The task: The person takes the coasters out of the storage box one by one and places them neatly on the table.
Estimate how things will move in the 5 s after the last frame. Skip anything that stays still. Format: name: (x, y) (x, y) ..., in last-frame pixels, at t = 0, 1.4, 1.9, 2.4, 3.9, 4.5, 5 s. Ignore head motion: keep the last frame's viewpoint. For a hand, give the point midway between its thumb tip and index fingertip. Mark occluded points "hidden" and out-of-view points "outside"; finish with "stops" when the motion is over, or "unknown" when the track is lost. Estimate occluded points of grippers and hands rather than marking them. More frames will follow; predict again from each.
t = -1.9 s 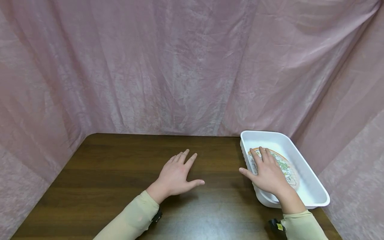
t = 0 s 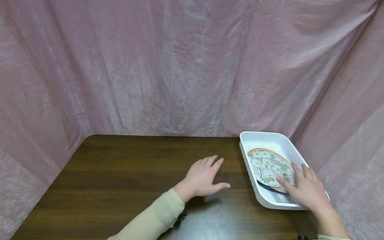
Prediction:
left hand: (224, 170) (240, 168) (244, 165) (245, 165) (256, 167) (259, 164) (255, 165)
right hand: (284, 170) (311, 176) (315, 181) (318, 187) (316, 191) stops

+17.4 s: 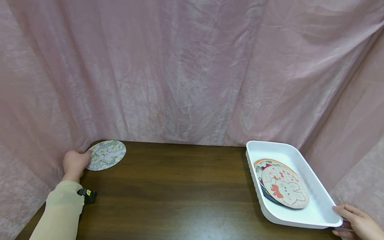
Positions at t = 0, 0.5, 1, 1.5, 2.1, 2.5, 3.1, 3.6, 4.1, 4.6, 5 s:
left hand: (88, 153) (102, 144) (125, 140) (145, 139) (163, 143) (174, 145) (191, 147) (204, 149) (217, 153) (229, 156) (239, 159)

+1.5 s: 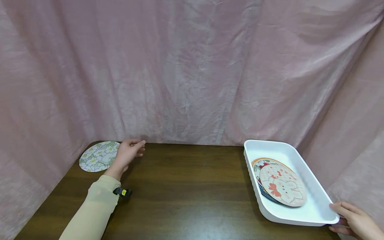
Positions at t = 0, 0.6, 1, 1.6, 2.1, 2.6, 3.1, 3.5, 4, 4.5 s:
left hand: (143, 140) (161, 143) (172, 145) (190, 147) (203, 149) (216, 152) (227, 155) (238, 158) (250, 161) (258, 163)

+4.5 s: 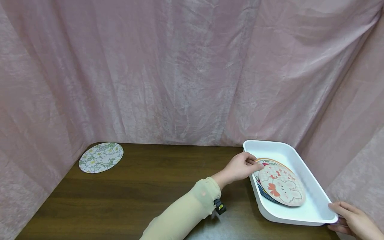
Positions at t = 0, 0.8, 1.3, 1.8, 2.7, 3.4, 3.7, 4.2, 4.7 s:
left hand: (257, 163) (265, 177) (268, 181) (268, 184) (267, 184) (269, 184) (269, 184) (267, 179) (268, 180)

